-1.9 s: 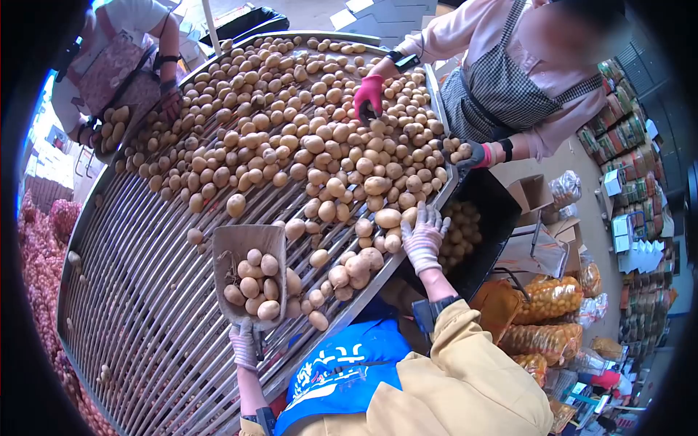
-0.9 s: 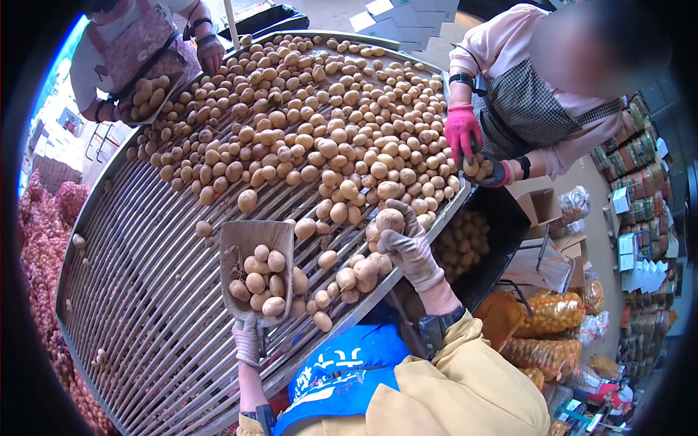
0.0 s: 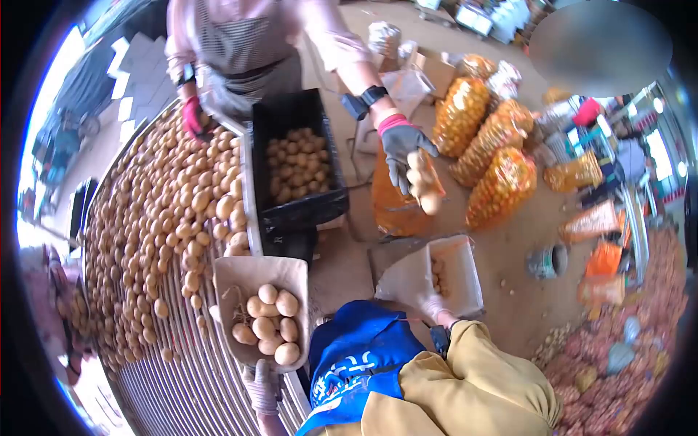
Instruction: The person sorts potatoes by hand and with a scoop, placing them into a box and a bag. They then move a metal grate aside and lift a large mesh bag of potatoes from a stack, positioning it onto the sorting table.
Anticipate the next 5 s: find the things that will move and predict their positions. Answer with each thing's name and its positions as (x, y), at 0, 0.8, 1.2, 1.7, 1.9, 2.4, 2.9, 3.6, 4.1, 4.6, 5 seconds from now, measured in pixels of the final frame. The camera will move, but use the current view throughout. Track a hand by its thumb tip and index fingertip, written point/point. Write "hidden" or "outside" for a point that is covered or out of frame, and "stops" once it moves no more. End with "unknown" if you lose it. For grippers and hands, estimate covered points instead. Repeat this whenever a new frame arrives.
metal scoop: (262, 308) (448, 261) (363, 268) (200, 385) (209, 392) (163, 325) stops
scoopful of potatoes: (268, 324) (465, 277) hidden hidden hidden hidden hidden hidden hidden hidden hidden
left hand: (261, 358)/(266, 362) (430, 276)/(421, 256) (357, 314)/(328, 298) (252, 408)/(245, 417) (283, 435)/outside outside outside outside/(430, 433) unknown
right hand: (423, 293)/(440, 284) (419, 310)/(424, 301) (397, 318)/(396, 302) (247, 396)/(254, 404) (241, 386)/(238, 395) (231, 367)/(237, 361) outside outside unknown

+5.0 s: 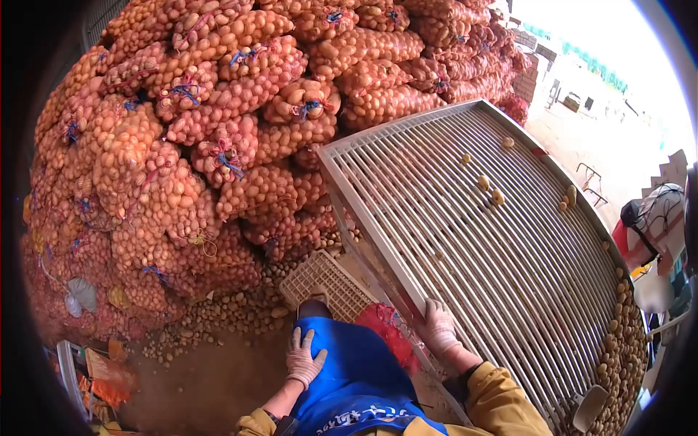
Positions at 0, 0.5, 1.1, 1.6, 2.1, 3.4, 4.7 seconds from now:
left hand: (326, 354)/(311, 331) (330, 312)/(319, 294) (344, 149)/(336, 140) (345, 148)/(336, 144) (343, 146)/(336, 144) (367, 139)/(362, 134) (377, 139)/(366, 137)
right hand: (414, 318)/(427, 301) (406, 304)/(418, 297) (409, 308)/(417, 291) (405, 306)/(415, 293) (415, 164)/(426, 168) (526, 281)/(550, 284) (526, 232)/(536, 247)

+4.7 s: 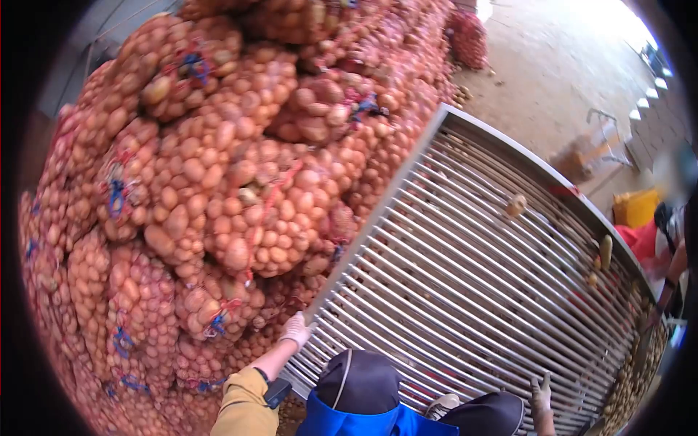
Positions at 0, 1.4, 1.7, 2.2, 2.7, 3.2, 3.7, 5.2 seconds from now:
left hand: (317, 326)/(302, 318) (111, 163)/(107, 167) (111, 164)/(109, 164) (114, 165)/(112, 166) (57, 234)/(60, 224) (74, 346)/(86, 340) unknown
right hand: (532, 383)/(546, 374) (419, 374)/(438, 358) (421, 354)/(449, 350) outside outside/(571, 431) unknown

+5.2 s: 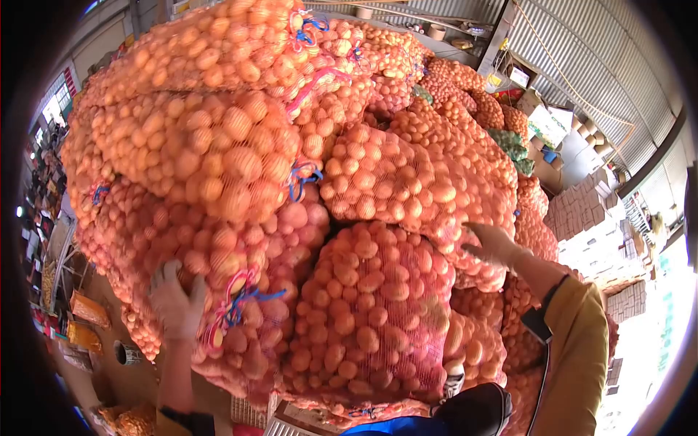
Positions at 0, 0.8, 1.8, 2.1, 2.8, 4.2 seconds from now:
large red mesh bag of potatoes with yellow tie: (404, 191) (404, 191) (400, 191) (408, 194) (416, 211) (467, 268)
left hand: (196, 279)/(177, 266) (197, 275)/(180, 256) (178, 276)/(171, 266) (181, 274)/(174, 267) (182, 272)/(174, 265) (418, 243)/(405, 238)
right hand: (463, 248)/(466, 223) (428, 153)/(429, 151) (440, 179)/(443, 179) (439, 190)/(449, 190) (449, 225)/(457, 232) (448, 341)/(456, 344)

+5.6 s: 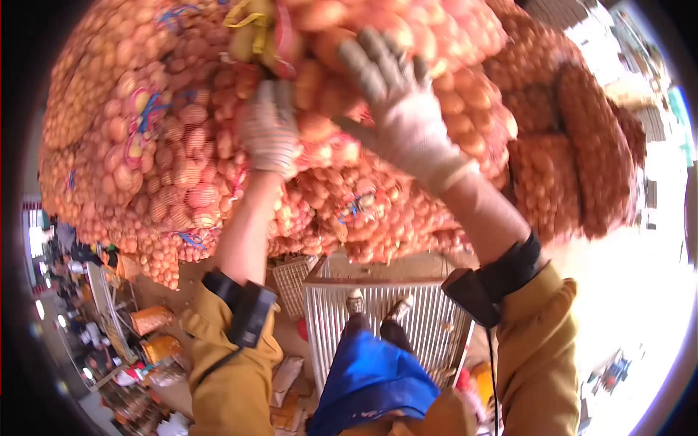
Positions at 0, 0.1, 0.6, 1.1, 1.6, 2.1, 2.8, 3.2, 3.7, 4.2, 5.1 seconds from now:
large red mesh bag of potatoes with yellow tie: (371, 41) (370, 48) (388, 30) (399, 28) (399, 27) (398, 37) (398, 46) (420, 109) (424, 107) (419, 111) (441, 103)
left hand: (287, 84)/(279, 91) (282, 79)/(276, 83) (326, 109)/(309, 97) (364, 126)/(335, 118) (375, 142)/(348, 132) (343, 166)/(338, 137) (368, 225)/(362, 202) (389, 253)/(389, 246) (352, 252)/(344, 223) (315, 150)/(287, 109) (435, 281)/(434, 259)
right hand: (339, 120)/(349, 46) (394, 226)/(410, 166) (418, 388)/(437, 374) (413, 395)/(425, 386) (423, 386)/(426, 373) (322, 110)/(339, 53) (310, 156)/(329, 157) (403, 271)/(422, 262) (419, 260)/(431, 241) (410, 254)/(407, 241) (438, 306)/(431, 292)

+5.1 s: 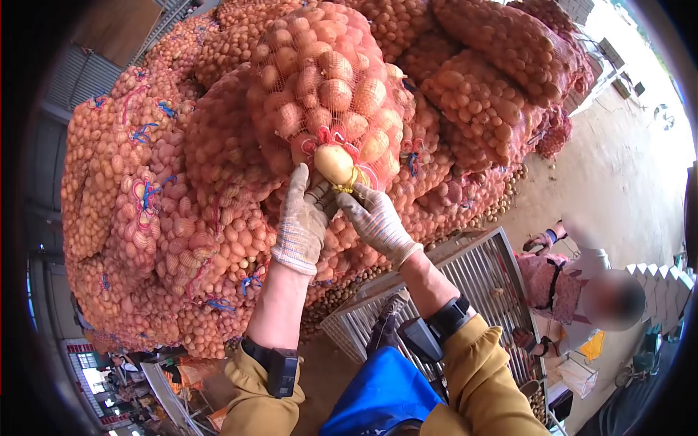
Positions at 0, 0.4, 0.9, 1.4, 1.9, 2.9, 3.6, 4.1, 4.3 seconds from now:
large red mesh bag of potatoes with yellow tie: (327, 93) (341, 102) (362, 115) (413, 167) (478, 267) (490, 363) stops
left hand: (299, 165)/(320, 167) (324, 162)/(334, 166) (338, 208)/(347, 208) (360, 245)/(366, 262) (455, 362)/(451, 364) (488, 406)/(485, 400) (508, 416)/(509, 408) (455, 352)/(448, 340) (379, 292)/(370, 282)
right hand: (341, 198)/(340, 197) (340, 205)/(344, 201) (355, 239)/(357, 232) (382, 278)/(381, 270) (445, 365)/(449, 363) outside/(489, 434) outside (510, 400)/(512, 394) (504, 385)/(506, 379)

